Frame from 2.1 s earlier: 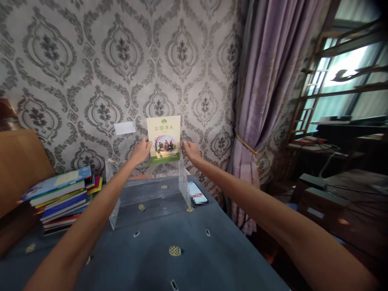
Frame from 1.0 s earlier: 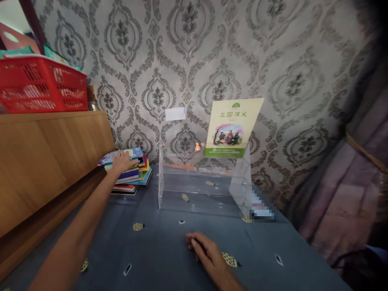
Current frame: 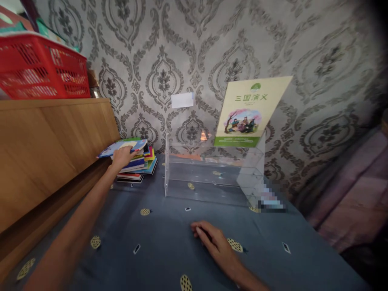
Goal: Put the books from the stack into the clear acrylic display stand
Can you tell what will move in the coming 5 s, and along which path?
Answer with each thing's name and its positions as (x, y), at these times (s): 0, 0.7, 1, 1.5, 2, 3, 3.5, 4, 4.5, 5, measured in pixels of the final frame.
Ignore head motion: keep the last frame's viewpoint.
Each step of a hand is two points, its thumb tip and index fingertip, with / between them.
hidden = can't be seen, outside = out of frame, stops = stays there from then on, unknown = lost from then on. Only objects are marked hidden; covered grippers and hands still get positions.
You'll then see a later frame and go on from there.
blue paperback with cream text panel: (124, 149) (123, 154) (121, 160) (119, 189) (123, 211) (183, 282) (208, 269) (216, 271) (215, 269) (217, 272)
left hand: (137, 150)/(133, 149) (120, 165)/(126, 153) (116, 173)/(123, 160) (108, 207)/(122, 190) (108, 228)/(123, 210) (151, 287)/(178, 273) (182, 263)/(205, 257) (176, 255)/(207, 253) (183, 225)/(188, 217) (207, 222)/(220, 220)
right hand: (196, 228)/(189, 229) (196, 229)/(189, 230) (196, 230)/(190, 231) (196, 231)/(189, 232) (195, 232)/(189, 233) (195, 245)/(188, 236) (194, 239)/(184, 226) (207, 232)/(199, 216) (227, 227)/(216, 213) (235, 214)/(222, 205)

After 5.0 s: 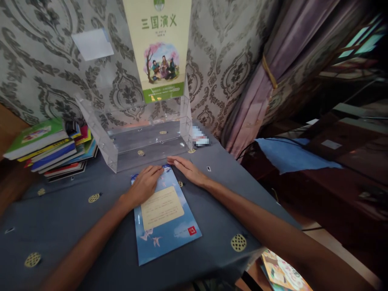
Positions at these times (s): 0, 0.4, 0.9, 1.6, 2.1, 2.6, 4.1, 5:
blue paperback with cream text panel: (162, 209) (162, 209) (162, 210) (162, 208) (137, 216) (139, 217) (155, 201) (158, 195)
left hand: (155, 177)/(166, 171) (160, 175)/(170, 169) (158, 174)/(166, 169) (149, 191)/(148, 188) (171, 201)/(164, 193) (168, 195)/(164, 197) (143, 188)/(140, 180) (143, 180)/(141, 171)
right hand: (173, 161)/(165, 158) (173, 161)/(165, 158) (173, 165)/(165, 161) (172, 167)/(166, 162) (175, 169)/(168, 169) (178, 165)/(171, 164) (169, 169)/(162, 168) (167, 168)/(161, 164)

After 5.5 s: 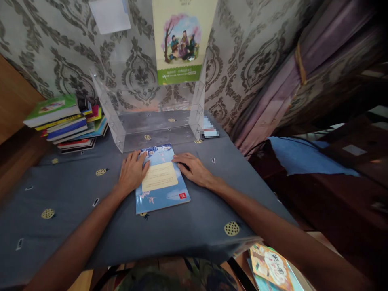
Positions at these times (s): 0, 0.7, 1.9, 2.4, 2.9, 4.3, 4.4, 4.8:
left hand: (148, 161)/(147, 153) (156, 157)/(159, 150) (173, 170)/(180, 162) (174, 169)/(178, 161) (173, 169)/(177, 162) (166, 167)/(171, 160) (158, 162)/(162, 156) (148, 158)/(154, 152)
right hand: (179, 164)/(170, 161) (181, 165)/(172, 164) (180, 165)/(174, 167) (177, 167)/(176, 168) (177, 168)/(176, 168) (179, 167)/(173, 167) (179, 166)/(173, 167) (168, 165)/(161, 162)

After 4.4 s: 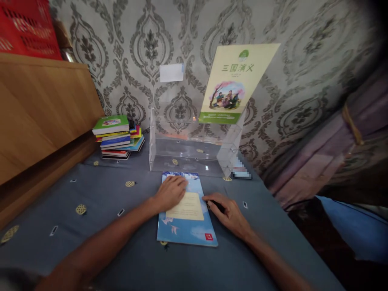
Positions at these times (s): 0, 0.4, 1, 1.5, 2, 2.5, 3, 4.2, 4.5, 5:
left hand: (184, 190)/(188, 184) (175, 183)/(180, 178) (175, 183)/(180, 177) (174, 183)/(180, 177) (175, 183)/(180, 177) (176, 183)/(180, 177) (176, 183)/(180, 177) (184, 182)/(191, 178) (190, 182)/(199, 178) (196, 200)/(207, 200)
right hand: (207, 201)/(200, 200) (195, 196)/(188, 191) (193, 185)/(188, 177) (194, 186)/(189, 177) (194, 185)/(189, 178) (194, 186)/(190, 178) (194, 186)/(190, 178) (205, 181)/(200, 170) stops

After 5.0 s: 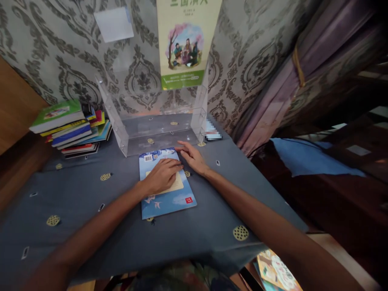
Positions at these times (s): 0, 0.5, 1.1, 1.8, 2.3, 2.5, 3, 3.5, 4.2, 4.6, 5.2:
left hand: (175, 173)/(185, 169) (185, 200)/(195, 197) (190, 209)/(195, 204) (187, 209)/(193, 198) (184, 210)/(191, 198) (186, 209)/(191, 198) (188, 208)/(192, 199) (188, 209)/(191, 198) (150, 179)/(155, 175) (136, 182)/(152, 180) (137, 186)/(158, 181)
right hand: (181, 152)/(176, 142) (180, 154)/(175, 144) (180, 155)/(174, 145) (179, 160)/(172, 153) (199, 192)/(189, 189) (202, 202)/(190, 198) (201, 205)/(189, 200) (201, 206)/(188, 201) (200, 208)/(189, 204) stops

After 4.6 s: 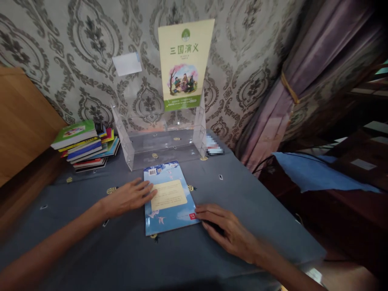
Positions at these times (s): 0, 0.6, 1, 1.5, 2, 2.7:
blue paperback with cream text panel: (168, 196) (168, 194) (169, 193) (170, 197) (169, 226) (165, 213)
left hand: (139, 196)/(155, 194) (140, 200)/(160, 196) (173, 227)/(181, 214) (189, 245)/(193, 223) outside/(195, 275) (139, 245)/(153, 230)
right hand: (205, 224)/(192, 217) (203, 226)/(192, 220) (206, 221)/(195, 218) (203, 233)/(190, 217) outside/(186, 253) (195, 214)/(187, 207)

